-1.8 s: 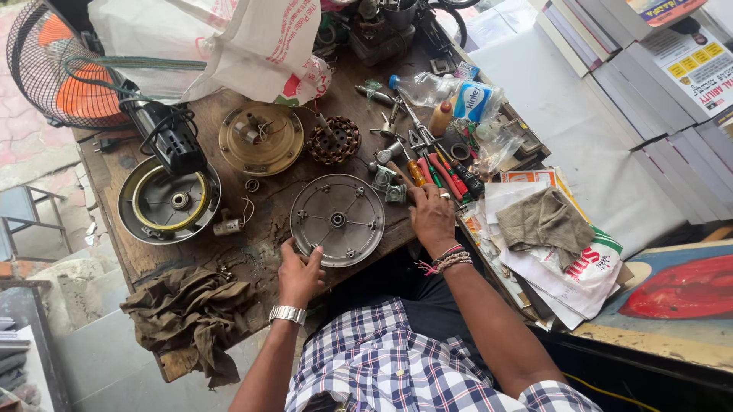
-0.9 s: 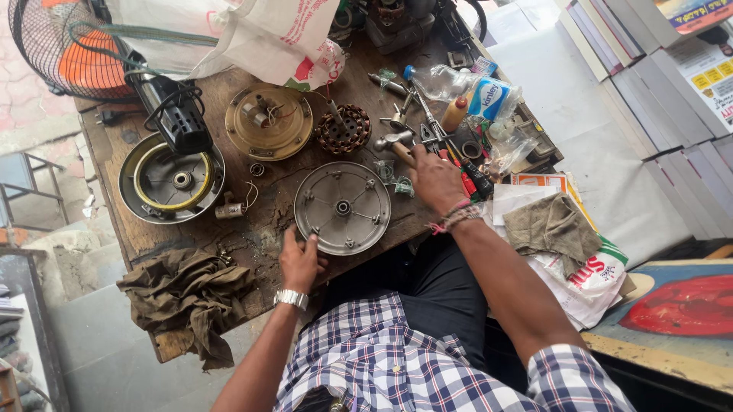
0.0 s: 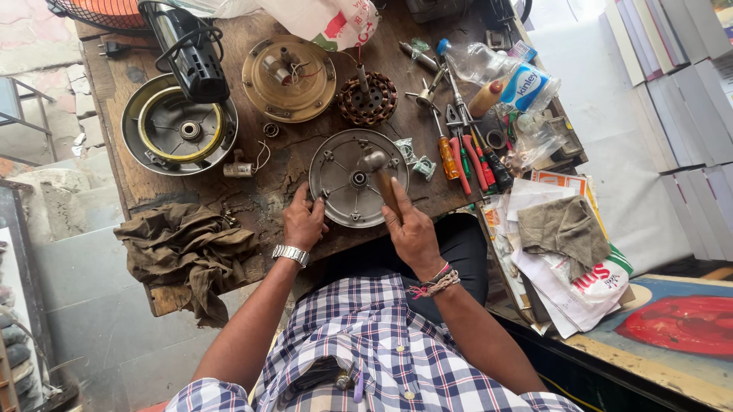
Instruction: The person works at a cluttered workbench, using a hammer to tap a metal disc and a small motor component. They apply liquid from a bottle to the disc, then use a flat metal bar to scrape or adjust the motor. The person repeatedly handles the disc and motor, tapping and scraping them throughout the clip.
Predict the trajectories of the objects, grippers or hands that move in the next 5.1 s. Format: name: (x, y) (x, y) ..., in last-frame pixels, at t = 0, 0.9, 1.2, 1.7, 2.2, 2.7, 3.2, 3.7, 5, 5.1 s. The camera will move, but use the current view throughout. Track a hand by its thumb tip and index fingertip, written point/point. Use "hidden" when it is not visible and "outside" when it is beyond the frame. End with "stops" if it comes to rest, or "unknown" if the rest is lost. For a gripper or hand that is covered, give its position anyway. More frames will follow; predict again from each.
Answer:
round grey metal fan cover disc with red rim: (359, 179) (359, 187) (316, 191) (337, 187) (367, 181) (369, 179) (369, 175) (360, 166) stops
ball-peen hammer with wooden handle: (385, 187) (398, 206) (433, 208) (397, 208) (408, 214) (408, 214) (408, 214) (408, 214) hidden hidden
short steel rod punch: (419, 57) (419, 57) (419, 57) (419, 57) (419, 57) (419, 57) (419, 57) (419, 57) (404, 158) (399, 164)
left hand: (320, 199)/(308, 179) (324, 210)/(306, 189) (284, 226)/(273, 207) (297, 217)/(283, 195) (330, 206)/(305, 188) (334, 210)/(309, 191) (336, 204)/(316, 187) (327, 193)/(305, 177) (325, 183)/(305, 171) (324, 180)/(306, 170)
right hand: (382, 210)/(394, 178) (401, 230)/(413, 203) (441, 233)/(450, 207) (408, 216)/(403, 198) (441, 204)/(444, 191) (488, 174)/(496, 160) (481, 176)/(488, 159) (415, 97)/(417, 82) (410, 145)/(409, 143) (406, 150)/(403, 149)

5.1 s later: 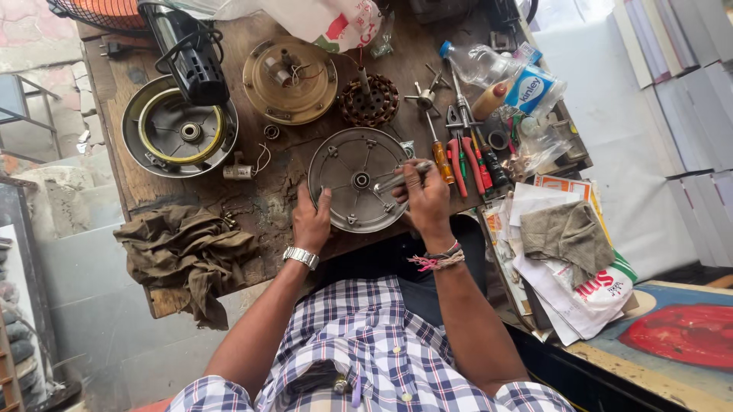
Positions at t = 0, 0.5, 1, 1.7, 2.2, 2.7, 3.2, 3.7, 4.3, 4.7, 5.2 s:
round grey metal fan cover disc with red rim: (361, 180) (357, 188) (360, 195) (353, 194) (357, 196) (357, 198) (357, 199) (358, 197) (363, 199) stops
short steel rod punch: (401, 176) (366, 182) (366, 180) (360, 186) (362, 204) (352, 199) (378, 191) (356, 198) (367, 213) (384, 198) (369, 234)
left hand: (328, 191)/(310, 181) (328, 200)/(301, 184) (334, 205)/(307, 186) (321, 203)/(295, 185) (324, 207)/(301, 188) (327, 205)/(303, 187) (324, 206)/(299, 186) (329, 202)/(306, 183) (329, 205)/(306, 184) stops
right hand: (406, 165)/(404, 162) (355, 180)/(364, 168) (360, 187)/(365, 174) (350, 190)/(356, 181) (349, 205)/(354, 194) (346, 199)/(350, 189) (372, 185)/(376, 172) (352, 191)/(355, 182) (358, 207)/(364, 193) (395, 190)/(393, 183) (376, 222)/(377, 203)

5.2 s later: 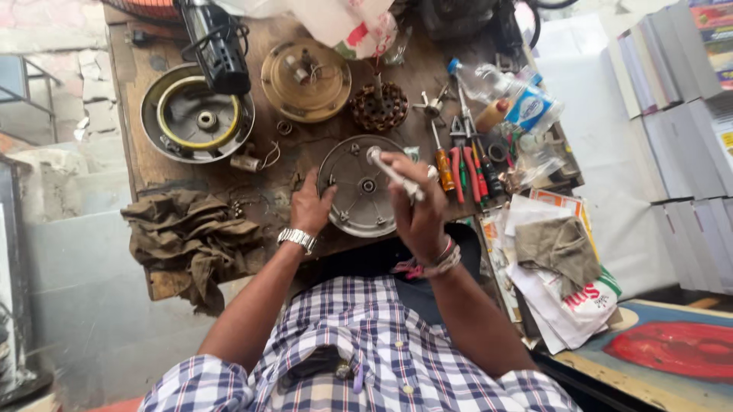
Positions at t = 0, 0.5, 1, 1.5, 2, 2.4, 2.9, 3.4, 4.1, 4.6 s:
round grey metal fan cover disc with red rim: (368, 185) (368, 185) (370, 184) (371, 183) (370, 189) (393, 171) (382, 158) (391, 180) (375, 163) (380, 172)
ball-peen hammer with wooden handle: hidden hidden hidden hidden (431, 202) hidden hidden hidden (404, 183) (410, 183)
short steel rod punch: (395, 174) (380, 179) (407, 163) (429, 166) (488, 140) (480, 123) stops
left hand: (336, 188)/(316, 165) (340, 186)/(322, 166) (337, 185)/(319, 164) (339, 183)/(325, 168) (338, 196)/(336, 188) (354, 180)/(340, 154) (378, 192)/(381, 160) (363, 215)/(386, 173) (352, 189)/(386, 162) (355, 194)/(390, 168)
right hand: (389, 185)/(390, 169) (373, 183)/(375, 175) (405, 171)/(405, 161) (444, 150)/(434, 154) (471, 156)/(481, 145) (425, 192)/(423, 175) (410, 189)/(419, 159) (398, 212)/(402, 123) (453, 146)/(416, 184) (455, 170)/(432, 176)

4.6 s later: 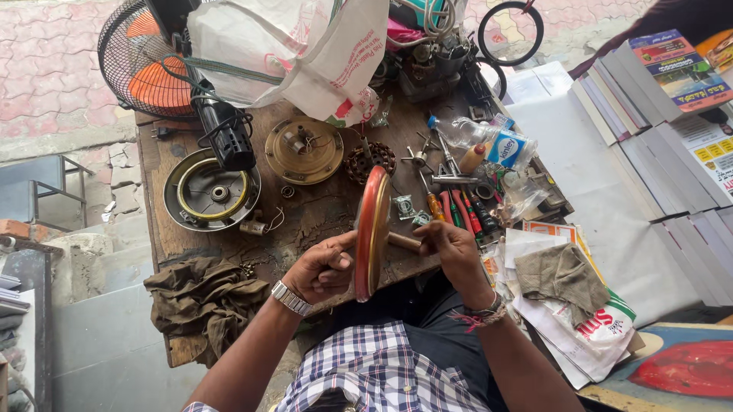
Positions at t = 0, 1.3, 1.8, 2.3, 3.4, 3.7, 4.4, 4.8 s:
round grey metal fan cover disc with red rim: (371, 233) (349, 251) (374, 248) (375, 239) (369, 229) stops
ball-peen hammer with wooden handle: (399, 240) (483, 218) (494, 226) stops
small tan oil bottle with red nozzle: (472, 159) (472, 159) (472, 159) (472, 159) (477, 143) (424, 213) (402, 235) (400, 235)
left hand: (344, 259)/(375, 232) (336, 259)/(360, 238) (362, 260)/(381, 243) (380, 249)/(377, 223) (386, 260)/(363, 222) (383, 265)/(365, 232) (380, 254)/(365, 226) (379, 254)/(365, 228)
right hand: (433, 227)/(416, 233) (494, 226)/(493, 208) (439, 241)/(407, 221) (428, 248)/(409, 244) (464, 145)/(486, 136) (418, 218)/(436, 199) (394, 243)/(411, 223) (392, 242)/(407, 222)

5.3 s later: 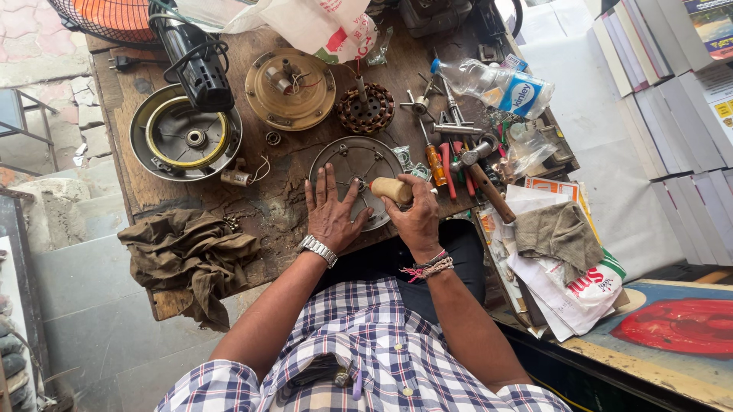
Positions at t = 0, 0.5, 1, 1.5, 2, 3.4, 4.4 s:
small tan oil bottle with red nozzle: (391, 189) (390, 188) (392, 186) (396, 186) (405, 188) (421, 115) (421, 115)
right hand: (383, 199)/(401, 177) (383, 198)/(400, 177) (384, 196)/(401, 174) (389, 198)/(406, 176) (396, 197)/(419, 176) (399, 180)/(402, 166) (398, 181)/(400, 166)

